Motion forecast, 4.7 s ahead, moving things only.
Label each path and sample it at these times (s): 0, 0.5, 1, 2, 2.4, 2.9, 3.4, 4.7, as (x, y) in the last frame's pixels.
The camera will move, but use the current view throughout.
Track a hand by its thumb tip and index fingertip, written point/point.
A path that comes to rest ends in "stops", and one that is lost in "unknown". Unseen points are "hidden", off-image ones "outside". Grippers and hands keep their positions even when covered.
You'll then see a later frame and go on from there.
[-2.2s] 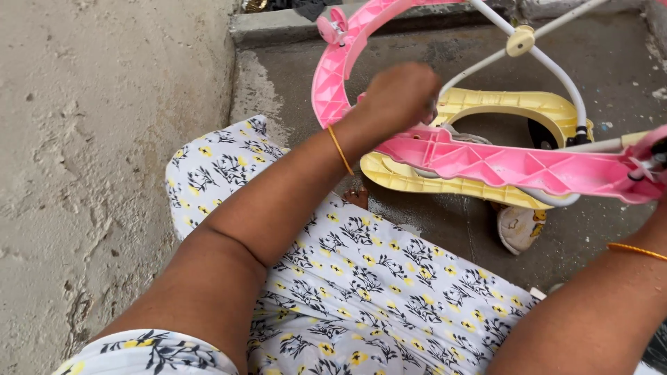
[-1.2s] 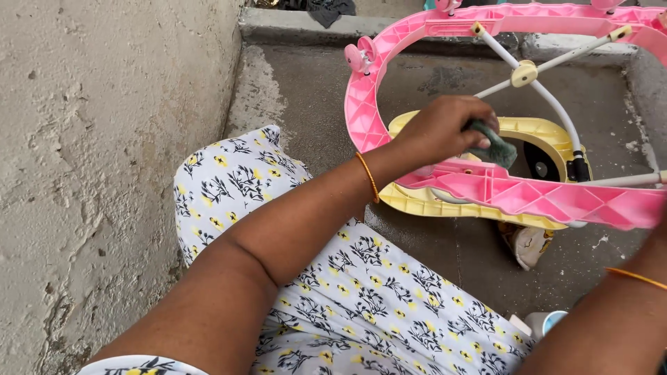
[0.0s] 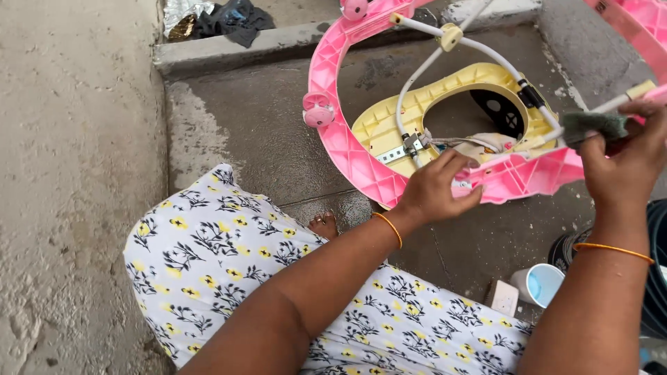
pink and yellow baby walker: (474, 99) (479, 103) (493, 109) (497, 112) (502, 114) (503, 119) stops
green scrub pad: (591, 127) (504, 193) (527, 194) (491, 198) (491, 189) (498, 179) (507, 188) (509, 203)
left hand: (480, 190)/(474, 167) (482, 189)/(481, 172) (482, 192)/(481, 177) (477, 193)/(478, 176) (464, 187)/(473, 181) (458, 188)/(470, 181) (461, 184)/(470, 174) (474, 212)/(484, 181)
right hand: (591, 137)/(611, 128) (512, 195)/(520, 193) (538, 195)/(541, 194) (505, 194)/(503, 188) (498, 193)/(496, 182) (500, 181)/(504, 171) (503, 195)/(502, 182) (522, 215)/(515, 197)

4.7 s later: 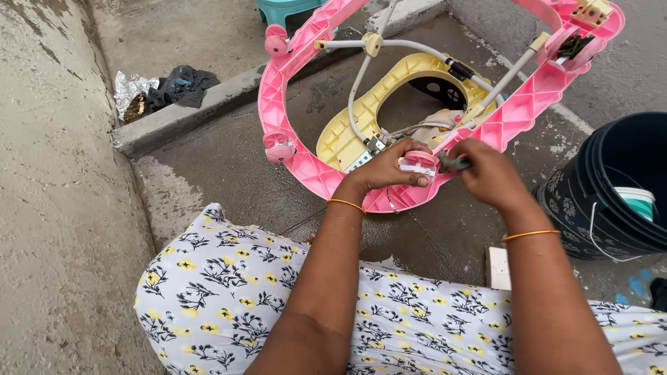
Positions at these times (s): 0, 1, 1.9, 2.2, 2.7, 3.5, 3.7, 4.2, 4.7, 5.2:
green scrub pad: (453, 162) (471, 164) (450, 177) (456, 154) (420, 186) (426, 193) (423, 194) (405, 188) (410, 194) (411, 206)
left hand: (426, 180)/(428, 150) (415, 172)/(417, 145) (416, 172)/(419, 146) (416, 163)/(420, 139) (415, 152)/(421, 147) (418, 161)/(422, 163) (419, 169)/(421, 175) (412, 158)/(417, 170) (400, 180)/(402, 180) (386, 191)/(401, 182)
right hand: (467, 169)/(456, 156) (488, 165)/(468, 157) (466, 180)/(449, 172) (456, 168)/(457, 153) (401, 204)/(426, 193) (424, 204)/(432, 191) (424, 205)/(433, 200) (408, 197)/(419, 195) (416, 207)/(427, 207) (411, 211)/(408, 201)

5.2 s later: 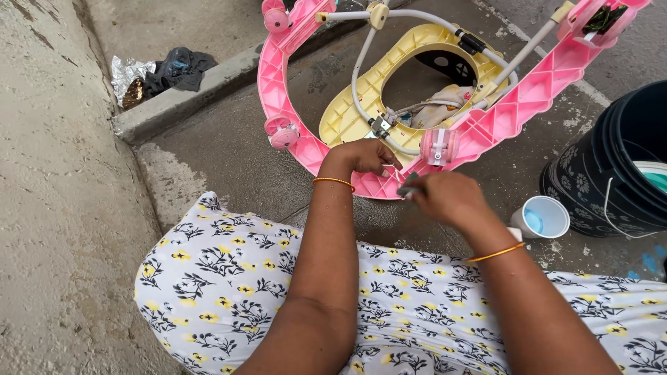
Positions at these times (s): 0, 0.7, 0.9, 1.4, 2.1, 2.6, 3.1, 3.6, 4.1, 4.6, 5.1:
pink and yellow baby walker: (429, 75) (419, 73) (419, 72) (416, 73) (413, 71) (417, 73) (425, 73) (442, 69) (430, 61) (425, 56) (418, 56)
green scrub pad: (409, 192) (481, 128) (469, 103) (426, 156) (421, 173) (491, 115) (463, 131) (470, 125) (500, 95) (475, 105) (465, 149)
left hand: (384, 177)/(400, 167) (409, 171)/(418, 140) (416, 165)/(427, 138) (409, 164)/(419, 155) (409, 160)/(415, 146) (410, 152)/(416, 147) (344, 120)/(341, 117) (310, 146)/(322, 144) (352, 139)/(367, 134) (365, 140)/(381, 141) (364, 141)/(384, 140)
right hand: (409, 197)/(406, 187) (482, 137)/(486, 127) (476, 109)/(478, 96) (438, 154)/(428, 151) (428, 172)/(417, 169) (484, 119)/(489, 106) (463, 139)/(460, 123) (470, 135)/(466, 117) (502, 102)/(502, 89) (479, 113)/(476, 100) (469, 157)/(477, 149)

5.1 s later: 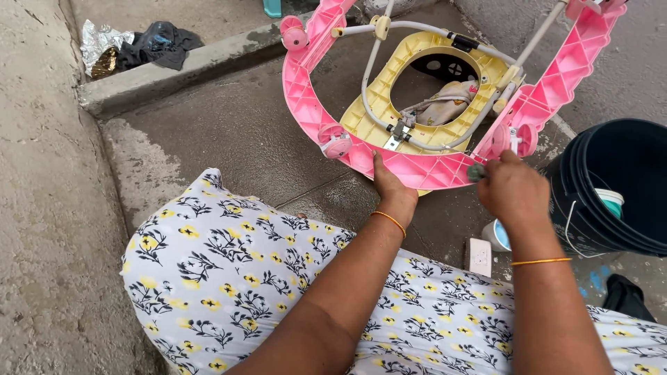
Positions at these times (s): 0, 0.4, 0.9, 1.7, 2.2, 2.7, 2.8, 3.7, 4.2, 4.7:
green scrub pad: (476, 172) (473, 180) (467, 180) (465, 172) (466, 173) (504, 170) (480, 175) (453, 170) (494, 151) (462, 160)
right hand: (480, 180)/(487, 173) (472, 190)/(478, 182) (466, 187)/(468, 176) (473, 174)/(478, 159) (471, 174)/(479, 165) (511, 175)/(521, 165) (489, 176)/(496, 171) (463, 163)/(467, 159) (490, 157)/(504, 147) (462, 162)/(461, 153)

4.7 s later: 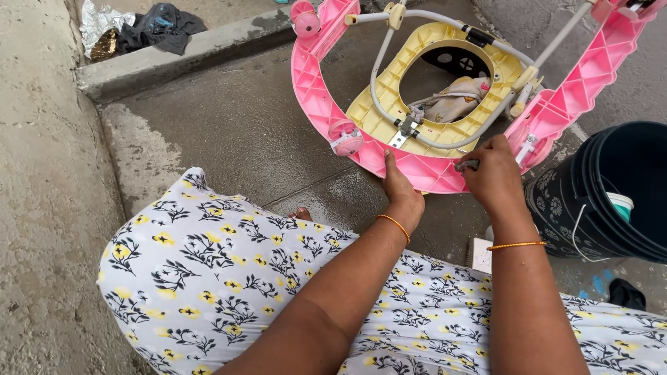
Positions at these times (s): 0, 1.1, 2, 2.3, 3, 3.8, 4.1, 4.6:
pink and yellow baby walker: (446, 75) (444, 76) (444, 75) (444, 75) (440, 74) (437, 72) stops
green scrub pad: (467, 165) (462, 161) (462, 161) (461, 161) (493, 152) (483, 161) (487, 167) (486, 167)
right hand: (467, 167)/(467, 157) (466, 160)/(465, 156) (461, 163)/(457, 151) (461, 163)/(464, 156) (501, 156)/(507, 151) (486, 164)/(487, 160) (484, 165)/(493, 162) (484, 164)/(494, 160)

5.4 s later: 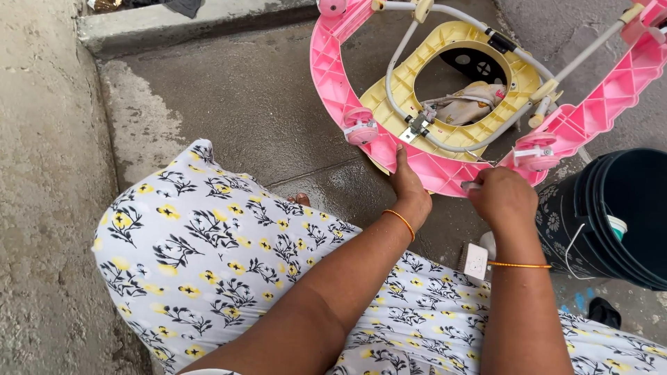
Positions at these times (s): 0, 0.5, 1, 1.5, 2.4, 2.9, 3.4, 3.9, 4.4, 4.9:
green scrub pad: (470, 186) (466, 186) (474, 182) (504, 184) (443, 180) (453, 189) (463, 189) (475, 178) (454, 165) (453, 167)
right hand: (468, 185)/(477, 181) (469, 186)/(476, 179) (469, 185)/(475, 183) (503, 187)/(512, 179) (443, 184)/(443, 179) (454, 188)/(459, 180) (456, 190)/(475, 184) (467, 184)/(485, 184) (460, 172)/(463, 165) (455, 173)/(461, 169)

